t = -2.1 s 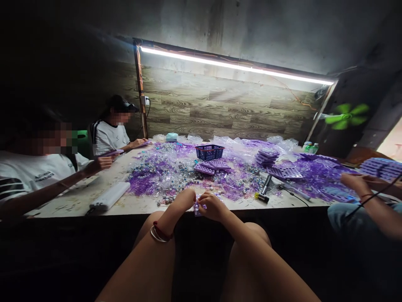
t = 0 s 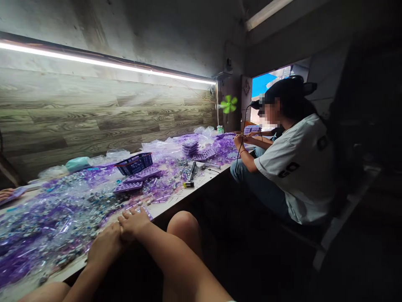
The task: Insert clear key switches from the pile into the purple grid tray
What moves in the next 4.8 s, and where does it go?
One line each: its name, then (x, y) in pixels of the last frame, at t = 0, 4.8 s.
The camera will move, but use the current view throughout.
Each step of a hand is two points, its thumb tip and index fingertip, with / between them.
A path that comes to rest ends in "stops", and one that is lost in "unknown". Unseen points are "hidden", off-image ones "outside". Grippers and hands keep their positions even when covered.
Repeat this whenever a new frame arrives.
purple grid tray: (144, 214) (114, 220)
right hand: (119, 226)/(116, 222) (109, 239)/(103, 245)

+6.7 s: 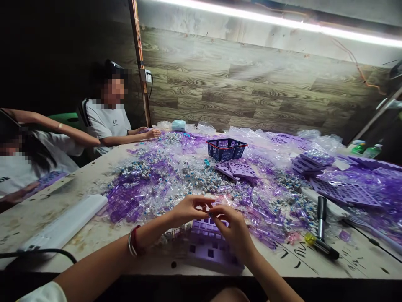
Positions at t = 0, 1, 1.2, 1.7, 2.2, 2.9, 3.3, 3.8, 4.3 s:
left hand: (211, 216)/(218, 203) (192, 206)/(196, 206) (191, 206)/(195, 205) (192, 205)/(195, 202) (193, 205)/(196, 201) (203, 213)/(203, 209) (208, 217)/(208, 213) (205, 219)/(208, 215) (205, 218)/(209, 215)
right hand: (212, 216)/(208, 213) (211, 220)/(206, 220) (212, 219)/(206, 220) (210, 218)/(206, 220) (207, 217)/(205, 221) (211, 215)/(207, 209) (209, 218)/(206, 215) (210, 221)/(207, 218) (211, 222)/(208, 218)

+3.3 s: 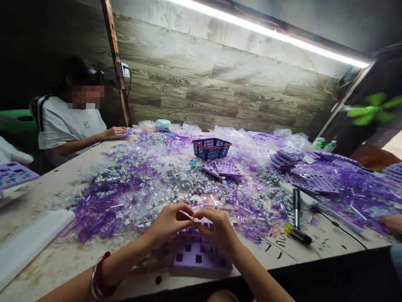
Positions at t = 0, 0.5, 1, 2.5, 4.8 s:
left hand: (195, 222)/(195, 217) (192, 224)/(195, 219) (192, 223)/(196, 219) (192, 226)/(193, 229) unknown
right hand: (196, 223)/(193, 220) (198, 226)/(195, 223) (199, 226)/(195, 223) (197, 225)/(195, 233) unknown

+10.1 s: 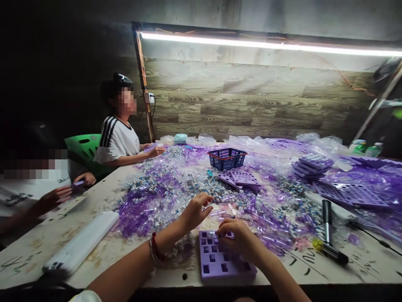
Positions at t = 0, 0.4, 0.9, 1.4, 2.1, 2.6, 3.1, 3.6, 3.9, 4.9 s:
left hand: (211, 208)/(213, 203) (210, 218)/(212, 214) (212, 227)/(215, 223) (214, 236)/(217, 230) (212, 229)/(215, 225) (213, 228)/(216, 226) (214, 233)/(221, 229) stops
right hand: (220, 238)/(216, 238) (217, 232)/(211, 230) (219, 230)/(214, 231) (221, 235)/(217, 239) (221, 234)/(214, 232) (221, 234)/(216, 224) (225, 233)/(219, 229) (224, 233)/(219, 232) (223, 234)/(217, 233) (222, 233)/(217, 238)

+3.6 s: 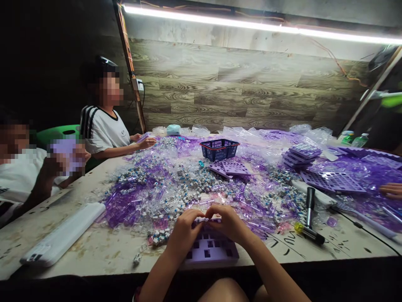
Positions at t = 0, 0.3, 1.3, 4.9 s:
left hand: (201, 222)/(206, 218) (201, 221)/(206, 216) (202, 222)/(208, 215) outside

